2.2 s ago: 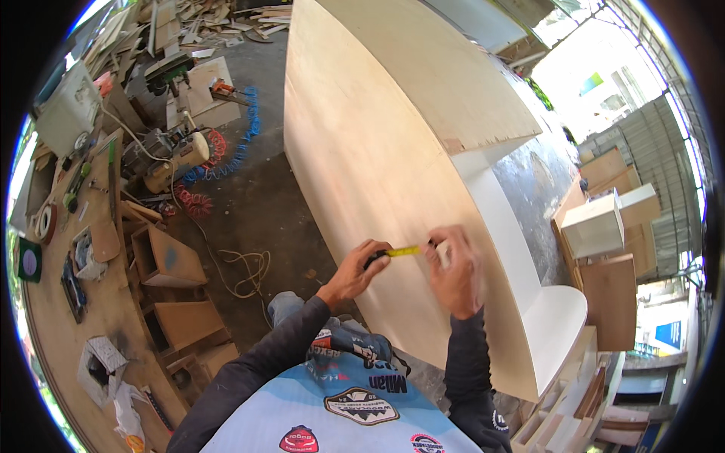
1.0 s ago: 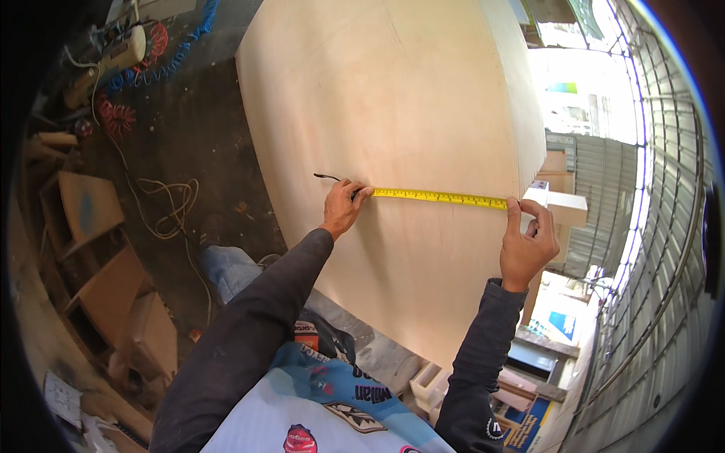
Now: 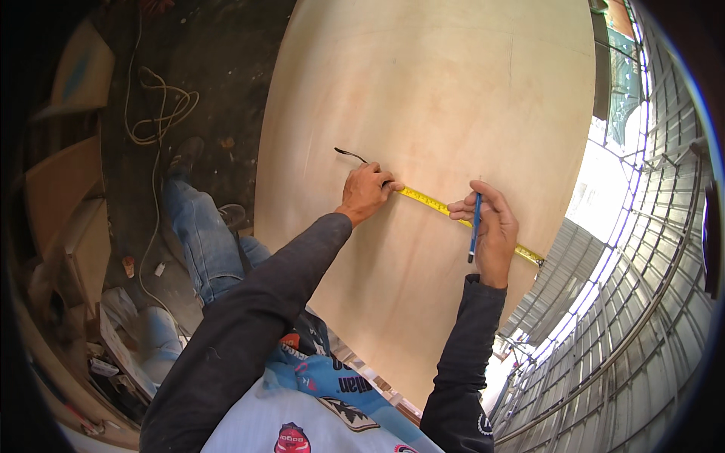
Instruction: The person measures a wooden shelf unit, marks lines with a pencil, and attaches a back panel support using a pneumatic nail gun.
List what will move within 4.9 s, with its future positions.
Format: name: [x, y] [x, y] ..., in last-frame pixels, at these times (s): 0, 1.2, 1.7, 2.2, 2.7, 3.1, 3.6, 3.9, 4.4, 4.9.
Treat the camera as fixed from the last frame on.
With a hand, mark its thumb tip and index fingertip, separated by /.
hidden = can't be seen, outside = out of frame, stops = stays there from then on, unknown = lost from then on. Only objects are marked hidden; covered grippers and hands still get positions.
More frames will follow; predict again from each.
yellow tape measure with black case: [385, 185] [386, 186] [390, 185] [390, 186] [390, 187] [386, 193] [361, 296] [355, 344] [350, 354] [347, 349]
blue pencil: [475, 226] [438, 202] [437, 202] [437, 204] [437, 204] [486, 241] [468, 395] [441, 406] [419, 410] [422, 413]
left hand: [400, 186]/[392, 183] [404, 186]/[396, 184] [405, 186]/[396, 184] [405, 187]/[396, 185] [405, 187]/[396, 185] [399, 194]/[390, 193] [363, 292]/[358, 287] [352, 331]/[350, 325] [347, 337]/[344, 333] [349, 340]/[347, 334]
right hand: [480, 201]/[475, 179] [428, 200]/[429, 193] [427, 199]/[428, 192] [428, 201]/[427, 193] [429, 200]/[429, 194] [479, 227]/[475, 221] [470, 381]/[478, 374] [443, 396]/[454, 391] [422, 395]/[432, 394] [424, 396]/[433, 395]

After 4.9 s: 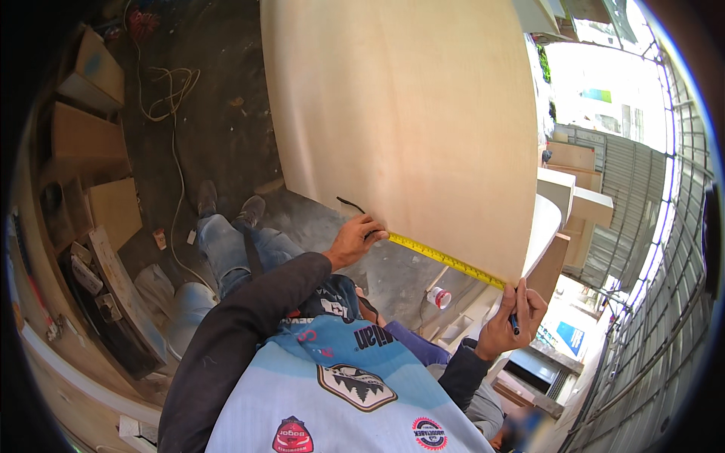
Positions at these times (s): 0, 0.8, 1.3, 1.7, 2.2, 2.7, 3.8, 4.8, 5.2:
yellow tape measure with black case: [373, 232] [373, 229] [379, 228] [383, 227] [384, 228] [384, 229] [355, 220] hidden hidden
blue pencil: [513, 322] [443, 292] [414, 251] [418, 253] [419, 253] hidden [462, 244] [285, 29] [271, 22]
left hand: [385, 236]/[383, 231] [388, 231]/[384, 226] [393, 231]/[387, 228] [396, 231]/[390, 230] [397, 232]/[391, 230] [398, 233]/[391, 232] [368, 218]/[364, 218] unknown
right hand: [510, 288]/[524, 280] [435, 280]/[435, 253] [406, 246]/[408, 240] [411, 249]/[409, 240] [413, 249]/[411, 239] unknown

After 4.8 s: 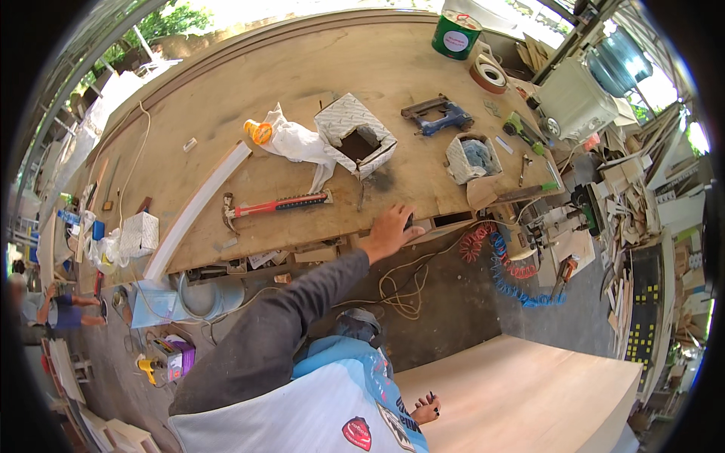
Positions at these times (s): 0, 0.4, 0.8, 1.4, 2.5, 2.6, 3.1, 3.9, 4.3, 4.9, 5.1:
yellow tape measure with black case: [407, 222] [392, 200] stops
blue pencil: [433, 405] [439, 395] [405, 406] [320, 429] [271, 452] outside outside outside outside stops
long white-faced wooden strip: [197, 205] [197, 205] [196, 202] [189, 142] [359, 443] [359, 443] [365, 448] stops
left hand: [423, 231]/[413, 210] [404, 217]/[400, 193] [217, 188]/[202, 176] [190, 158]/[179, 152] [354, 451]/[369, 447] [355, 451]/[369, 448] outside/[402, 448] [404, 452]/[410, 444] [410, 449]/[416, 443] stops
right hand: [440, 398]/[433, 395] [447, 390]/[440, 386] [412, 400]/[405, 396] [329, 424]/[329, 421] outside outside outside stops

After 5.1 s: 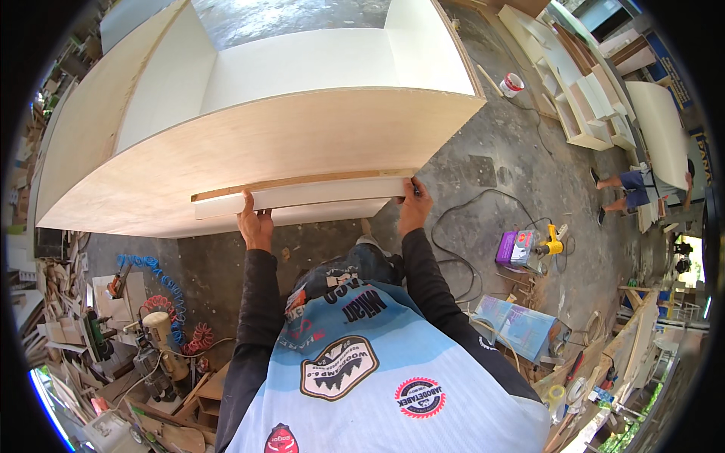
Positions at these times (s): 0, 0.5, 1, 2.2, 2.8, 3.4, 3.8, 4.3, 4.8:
blue pencil: [416, 189] [424, 188] [424, 186] [417, 189] [427, 191] [426, 200] [420, 201] [420, 199] [415, 199]
left hand: [246, 193]/[245, 190] [264, 193]/[250, 189] stops
right hand: [407, 179]/[407, 177] [413, 178]/[413, 178] [413, 178]/[414, 176] [409, 179]/[407, 176] [427, 183]/[426, 179] [418, 188]/[424, 181] [411, 188]/[418, 181] stops

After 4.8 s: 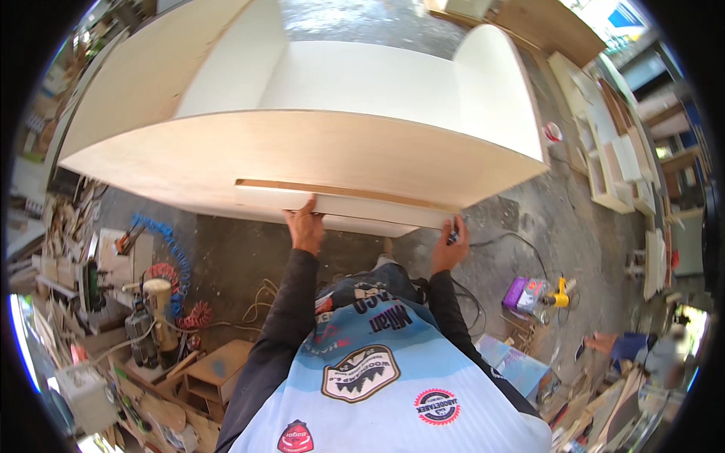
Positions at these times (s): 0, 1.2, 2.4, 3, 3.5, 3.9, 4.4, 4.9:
blue pencil: [453, 233] [453, 234] [454, 234] [455, 234] [456, 232] [444, 235] [415, 229] [399, 232]
right hand: [448, 221]/[457, 216] [449, 220]/[458, 216] [448, 223]/[458, 216] [446, 224]/[456, 217] [447, 224]/[457, 217] [433, 233]/[442, 219] [404, 233]/[407, 215] [388, 237]/[388, 219]

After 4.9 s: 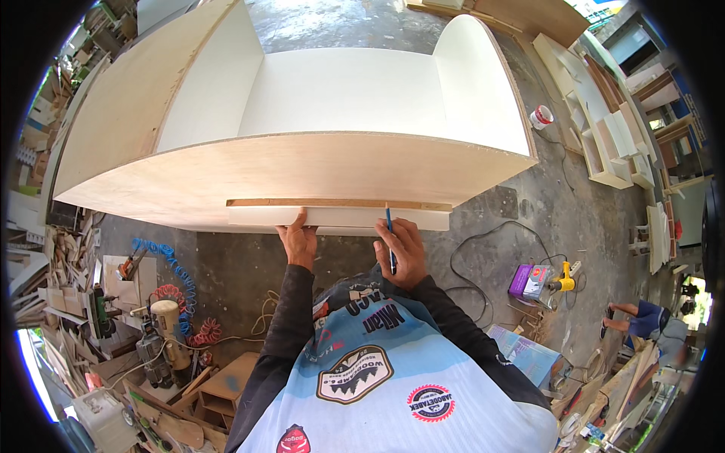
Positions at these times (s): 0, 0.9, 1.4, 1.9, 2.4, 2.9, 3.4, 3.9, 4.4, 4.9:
blue pencil: [391, 238] [281, 234] [255, 231] [251, 220] [236, 209] [255, 205] [363, 211] [494, 229] [428, 270] [382, 288]
long white-faced wooden strip: [340, 215] [343, 215] [343, 215] [342, 213] [345, 210] [346, 212] [339, 214] [338, 216] [302, 252] [261, 361]
left hand: [303, 211]/[282, 204] [305, 213]/[293, 207] [304, 212]/[291, 206] [307, 213]/[293, 207] [314, 211]/[299, 204] [313, 212]/[298, 204] [305, 212]/[283, 205] [302, 213]/[280, 206] [273, 255]/[255, 248] [247, 398]/[238, 402]
right hand: [381, 244]/[378, 226] [287, 253]/[272, 236] [268, 257]/[255, 240] [261, 243]/[257, 227] [244, 228]/[242, 217] [258, 228]/[264, 219] [367, 236]/[369, 225] [483, 246]/[485, 238] [422, 268]/[421, 259] [440, 269]/[449, 270]

